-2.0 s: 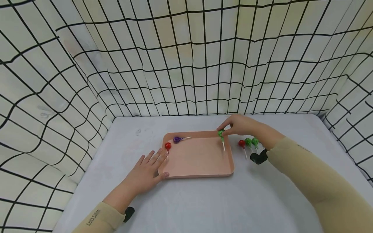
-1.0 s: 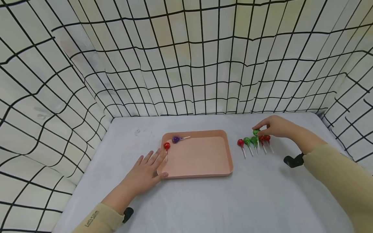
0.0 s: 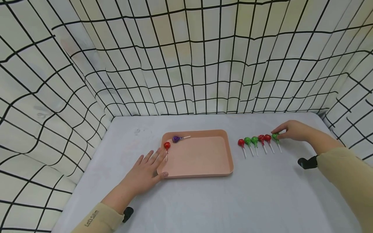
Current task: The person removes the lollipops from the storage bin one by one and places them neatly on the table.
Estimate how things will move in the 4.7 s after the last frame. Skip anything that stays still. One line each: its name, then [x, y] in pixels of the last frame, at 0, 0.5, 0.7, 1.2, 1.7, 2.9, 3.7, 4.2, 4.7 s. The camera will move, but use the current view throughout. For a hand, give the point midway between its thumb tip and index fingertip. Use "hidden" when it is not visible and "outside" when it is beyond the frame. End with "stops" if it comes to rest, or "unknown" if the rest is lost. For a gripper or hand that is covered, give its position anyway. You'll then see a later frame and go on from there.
right hand: [265, 136] [263, 137] [263, 136] [263, 133] [256, 131] [221, 127] [198, 131] [186, 137] [178, 140]

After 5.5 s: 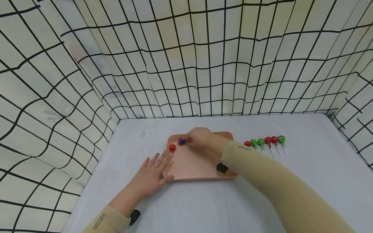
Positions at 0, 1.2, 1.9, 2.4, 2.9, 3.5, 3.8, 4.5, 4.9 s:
purple lollipop: [182, 141] [184, 142] [185, 145] [191, 148] stops
right hand: [177, 143] [181, 144] [181, 144] [185, 145] [192, 144] [189, 146] [184, 148] [180, 149] [181, 149]

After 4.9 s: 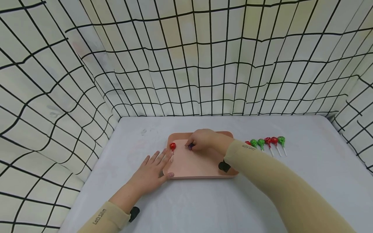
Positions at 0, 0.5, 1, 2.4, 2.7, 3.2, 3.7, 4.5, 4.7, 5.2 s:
purple lollipop: [191, 146] [193, 145] [199, 142] [232, 131] [244, 131] [274, 135] [291, 137] [291, 140] stops
right hand: [181, 148] [185, 147] [189, 143] [221, 129] [233, 130] [262, 133] [278, 135] [281, 137] stops

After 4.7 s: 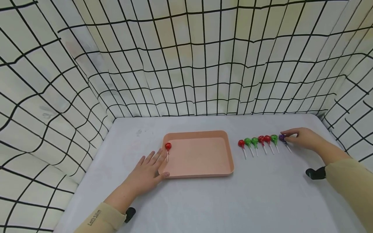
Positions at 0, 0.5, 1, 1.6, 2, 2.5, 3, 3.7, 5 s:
right hand: [274, 136] [272, 136] [272, 134] [261, 135] [258, 137] [259, 138] [261, 134] [272, 136] [265, 138]

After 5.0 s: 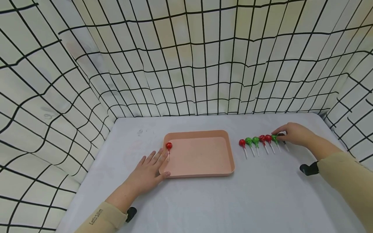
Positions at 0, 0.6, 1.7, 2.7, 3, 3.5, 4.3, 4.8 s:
right hand: [266, 137] [264, 135] [232, 131] [201, 135] [192, 138] [181, 141] [168, 144] [161, 147]

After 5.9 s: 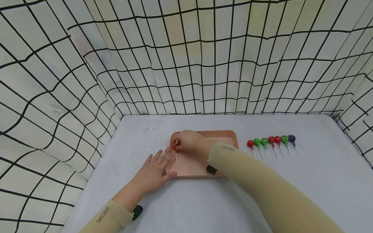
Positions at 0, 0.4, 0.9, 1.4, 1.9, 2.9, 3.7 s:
red lollipop: [176, 148] [180, 147] [188, 144] [194, 140] [207, 137] [248, 131] [298, 135]
right hand: [168, 149] [171, 145] [180, 142] [186, 137] [198, 134] [240, 130] [287, 134]

